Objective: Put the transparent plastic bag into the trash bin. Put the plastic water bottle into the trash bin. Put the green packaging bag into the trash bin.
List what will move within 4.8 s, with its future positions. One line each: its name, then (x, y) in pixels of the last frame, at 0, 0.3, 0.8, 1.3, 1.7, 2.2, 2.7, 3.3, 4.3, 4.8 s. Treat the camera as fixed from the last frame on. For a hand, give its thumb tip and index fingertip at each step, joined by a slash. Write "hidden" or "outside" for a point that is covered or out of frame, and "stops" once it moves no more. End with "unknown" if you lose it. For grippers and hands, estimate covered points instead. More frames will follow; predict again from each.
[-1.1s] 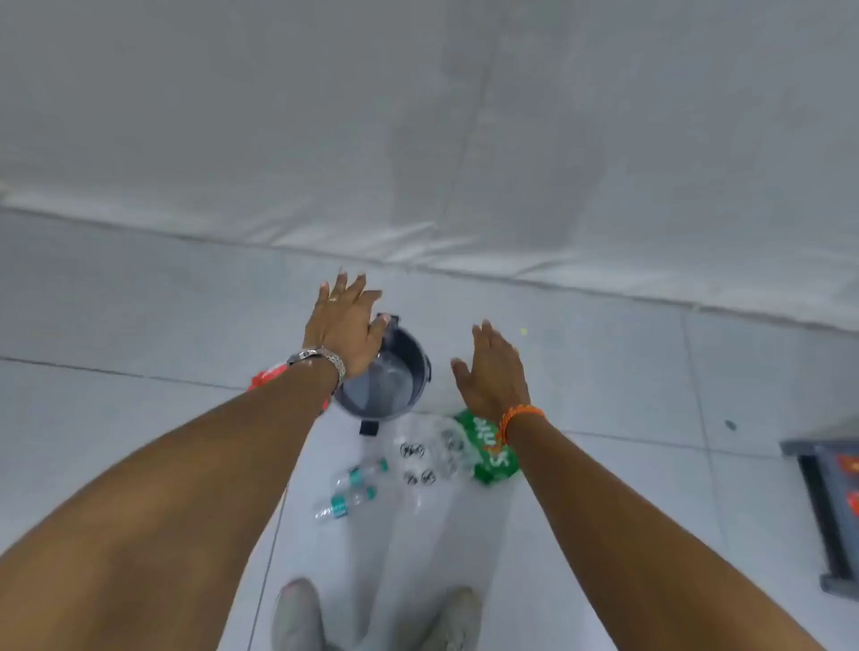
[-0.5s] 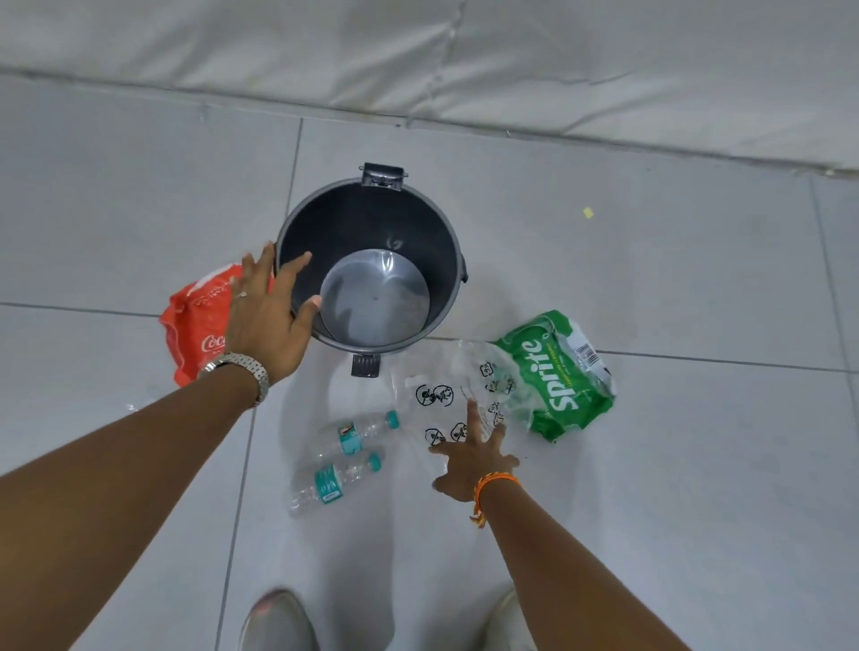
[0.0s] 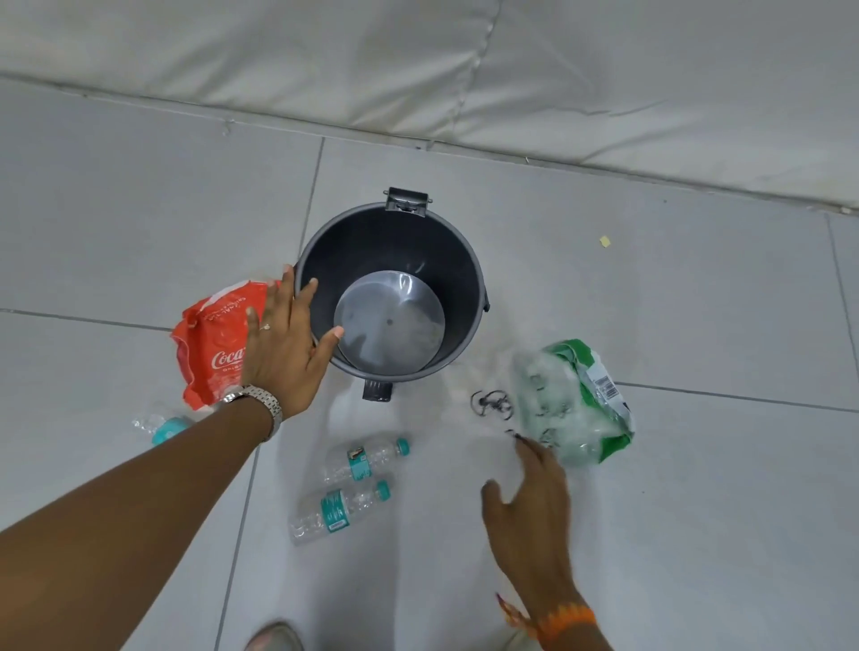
transparent plastic bag: (530, 407) (484, 241) (399, 310) stops
small water bottle with teal label: (365, 459) (365, 459) (365, 459) (361, 464) (430, 365) (348, 335) (348, 335) (348, 335) (348, 335) hidden
small water bottle with teal label: (340, 509) (340, 509) (340, 509) (340, 509) (340, 509) (340, 509) (345, 519) (417, 286) (363, 278) hidden
green Sprite packaging bag: (591, 399) (591, 399) (591, 399) (591, 399) (591, 399) (591, 399) (591, 399) (591, 399) (596, 334) (383, 289)
right hand: (494, 482)/(518, 437) (479, 367)/(491, 312) (428, 402)/(428, 404) (391, 470)/(380, 436) (439, 410)/(459, 364) (363, 469)/(367, 455) (365, 518)/(354, 494) (435, 309)/(471, 293) (562, 376)/(615, 359) (406, 336)/(411, 317)

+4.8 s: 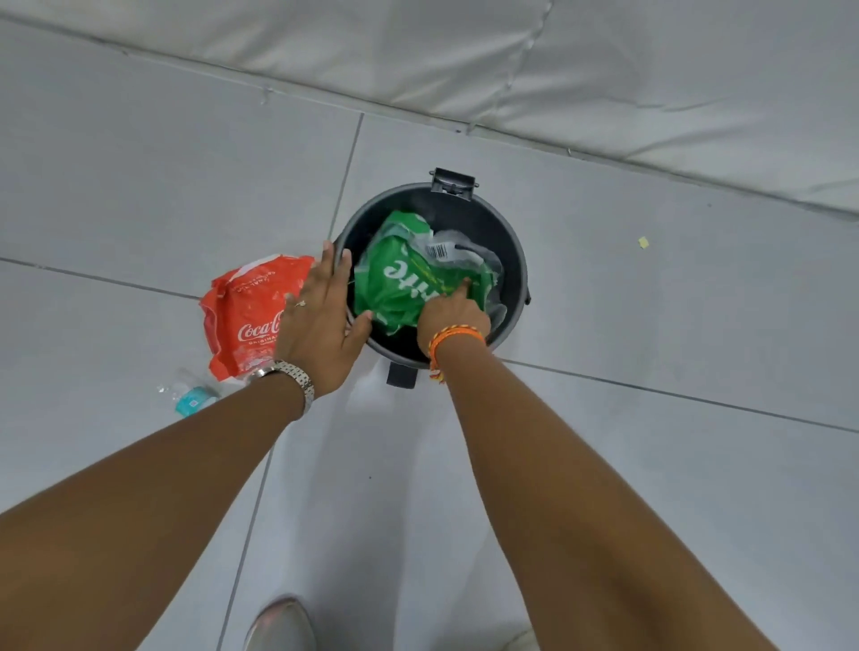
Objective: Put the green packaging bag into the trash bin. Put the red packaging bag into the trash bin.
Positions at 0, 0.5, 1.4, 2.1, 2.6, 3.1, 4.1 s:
small water bottle with teal label: (193, 399) (193, 399) (246, 361) (456, 257) stops
red Coca-Cola packaging bag: (252, 314) (252, 314) (252, 314) (252, 314) (265, 303) (440, 191) (435, 261)
left hand: (367, 313)/(342, 251) (335, 320)/(318, 274) (270, 375)/(239, 356) (310, 370)/(304, 352) (331, 383)/(308, 335) (445, 358)/(443, 315) (435, 274)/(432, 293)
right hand: (439, 323)/(444, 304) (504, 260)/(514, 230) (514, 276)/(532, 246) (517, 274)/(533, 246) (515, 274)/(530, 248) (523, 264)/(524, 254) (416, 317)/(442, 300)

